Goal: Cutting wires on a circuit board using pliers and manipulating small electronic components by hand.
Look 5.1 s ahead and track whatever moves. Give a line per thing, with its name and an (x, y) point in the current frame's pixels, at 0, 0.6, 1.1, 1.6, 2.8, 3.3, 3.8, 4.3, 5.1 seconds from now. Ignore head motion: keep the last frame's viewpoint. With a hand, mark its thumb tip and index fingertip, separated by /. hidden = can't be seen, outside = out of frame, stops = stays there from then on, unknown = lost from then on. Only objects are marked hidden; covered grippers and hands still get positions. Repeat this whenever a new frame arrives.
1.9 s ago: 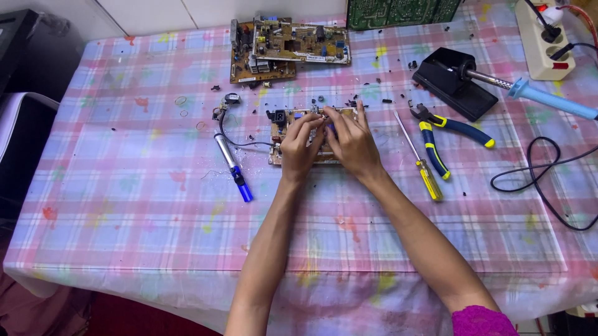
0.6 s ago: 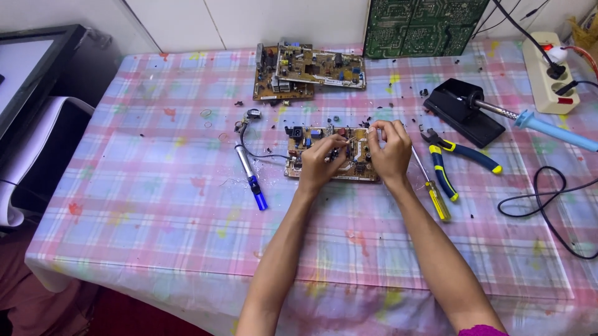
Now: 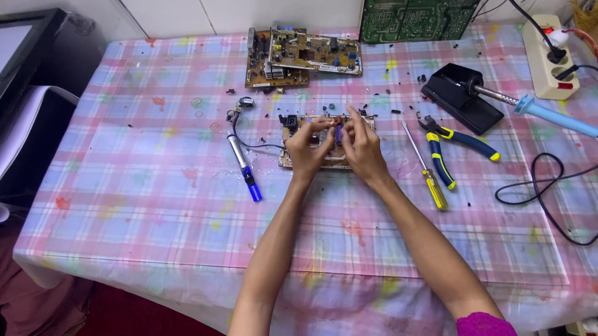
small copper-wire coil: (337, 120) (347, 135) (319, 120) (338, 129) (343, 137) (335, 131) (340, 132) (335, 127) (329, 122)
left hand: (332, 126)/(330, 125) (347, 138)/(347, 138) (316, 122)/(316, 121) (339, 134)/(334, 129) (340, 138)/(340, 137) (334, 135)/(332, 128) (342, 137)/(340, 130) (337, 132)/(335, 129) (330, 127)/(327, 120)
right hand: (346, 130)/(348, 107) (357, 116)/(355, 116) (344, 127)/(343, 125) (343, 128)/(338, 117) (371, 114)/(363, 101) (345, 125)/(340, 122) (361, 119)/(361, 119) (352, 125)/(350, 110) (341, 133)/(340, 133)

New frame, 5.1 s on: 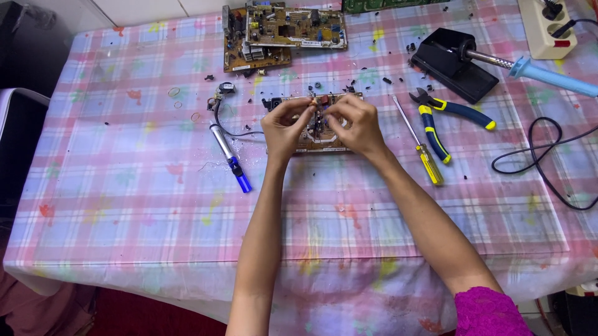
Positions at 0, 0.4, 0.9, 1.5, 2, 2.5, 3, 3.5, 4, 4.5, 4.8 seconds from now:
small copper-wire coil: (314, 103) (311, 102) (304, 99) (302, 98) (309, 99) (299, 98) (301, 99) (306, 100) (298, 99) (303, 100) (304, 99)
left hand: (315, 108)/(311, 101) (309, 105)/(312, 103) (302, 102)/(304, 98) (300, 102)/(302, 97) (307, 102)/(309, 98) (298, 101)/(299, 95) (299, 101)/(299, 96) (304, 102)/(305, 99) (295, 102)/(296, 98) (300, 102)/(302, 100) (300, 103)/(303, 100)
right hand: (328, 113)/(326, 114) (337, 107)/(333, 104) (347, 97)/(345, 97) (348, 96)/(345, 94) (360, 84)/(357, 80) (350, 97)/(343, 94) (342, 112)/(333, 115) (344, 115)/(340, 121) (345, 100)/(336, 99) (340, 108)/(336, 110) (342, 108)/(336, 112)

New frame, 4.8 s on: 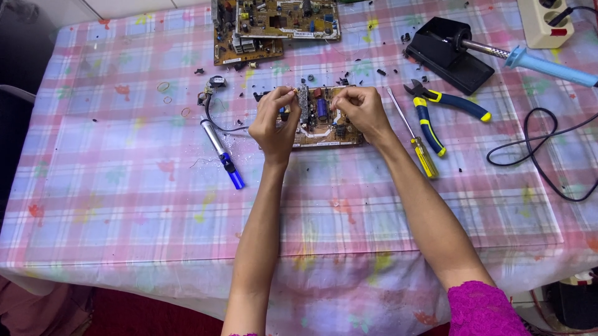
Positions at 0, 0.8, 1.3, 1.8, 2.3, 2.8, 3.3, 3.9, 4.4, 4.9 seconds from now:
small copper-wire coil: (296, 93) (298, 94) (310, 97) (304, 94) (302, 94) (294, 92) (292, 100) (291, 105) (284, 103) (278, 105)
left hand: (292, 97)/(295, 94) (294, 99)/(298, 97) (306, 102)/(312, 102) (300, 101)/(304, 98) (298, 100)/(302, 98) (289, 96)/(289, 94) (301, 97)/(290, 85) (299, 97)/(304, 95) (293, 95)/(296, 91) (287, 94)/(289, 90)
right hand: (335, 102)/(330, 106) (338, 98)/(332, 100) (352, 90)/(346, 94) (353, 85)/(344, 89) (344, 95)/(340, 96) (345, 89)/(337, 91) (334, 98)/(332, 95) (327, 103)/(328, 101) (319, 114)/(317, 120) (329, 110)/(328, 117)

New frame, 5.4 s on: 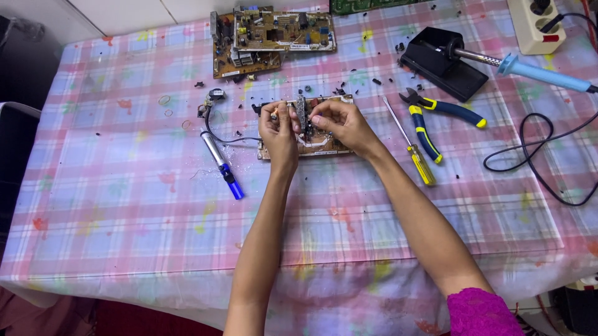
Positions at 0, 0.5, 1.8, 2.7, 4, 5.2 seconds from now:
small copper-wire coil: (275, 115) (278, 114) (301, 121) (291, 114) stops
left hand: (282, 105)/(284, 101) (286, 105)/(289, 101) (314, 113)/(316, 112) (300, 106)/(304, 105) stops
right hand: (312, 117)/(309, 111) (317, 112)/(312, 119) (329, 97)/(324, 100) (323, 111)/(321, 107) (321, 115)/(322, 117) (322, 114)/(322, 110)

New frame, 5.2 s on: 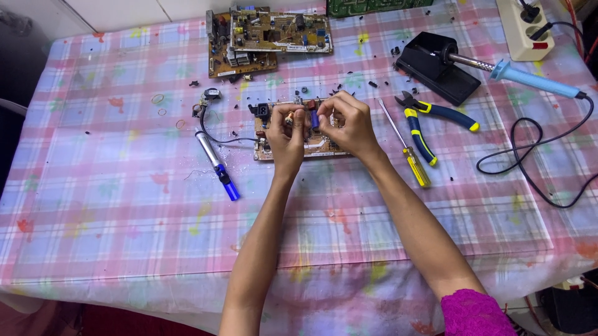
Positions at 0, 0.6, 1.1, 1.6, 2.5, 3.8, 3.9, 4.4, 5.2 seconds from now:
small copper-wire coil: (289, 118) (276, 115) (283, 114) (307, 113) (304, 111) (299, 104) (295, 103) (305, 106) (321, 118)
left hand: (299, 109)/(302, 108) (285, 107)/(288, 104) (294, 106)/(297, 103) (313, 114)/(307, 104) (302, 112)/(302, 104) (299, 109)/(296, 99) (293, 108)/(290, 100) (303, 112)/(301, 103) (320, 123)/(319, 112)
right hand: (320, 115)/(320, 112) (316, 119)/(313, 116) (339, 92)/(328, 98) (342, 90)/(337, 81) (319, 109)/(319, 109) (318, 115)/(318, 114) (316, 118)/(317, 119) (334, 107)/(334, 107) (325, 100)/(325, 102)

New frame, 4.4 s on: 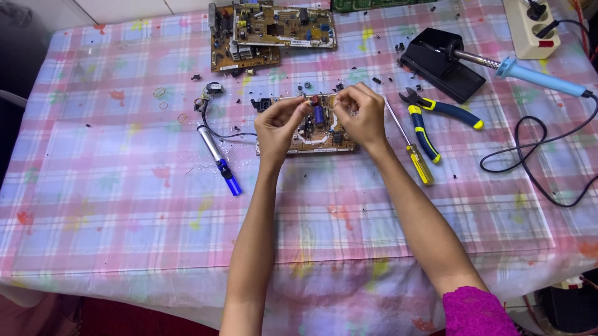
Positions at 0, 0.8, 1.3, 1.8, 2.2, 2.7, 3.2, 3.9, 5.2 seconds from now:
small copper-wire coil: (308, 102) (325, 114) (329, 113) (314, 101) (292, 96) (286, 97) (309, 100) (311, 107) (310, 111)
left hand: (306, 107)/(304, 98) (324, 119)/(323, 107) (329, 117)/(330, 105) (312, 109)/(308, 99) (292, 103)/(288, 97) (288, 102)/(283, 96) (306, 107)/(305, 100) (312, 114)/(305, 104) (308, 112)/(310, 110)
right hand: (338, 103)/(338, 103) (329, 95)/(329, 98) (340, 92)/(340, 94) (322, 106)/(315, 87) (311, 110)/(309, 109) (354, 93)/(351, 87) (320, 103)/(316, 98) (345, 94)/(343, 93) (330, 96)/(328, 88)

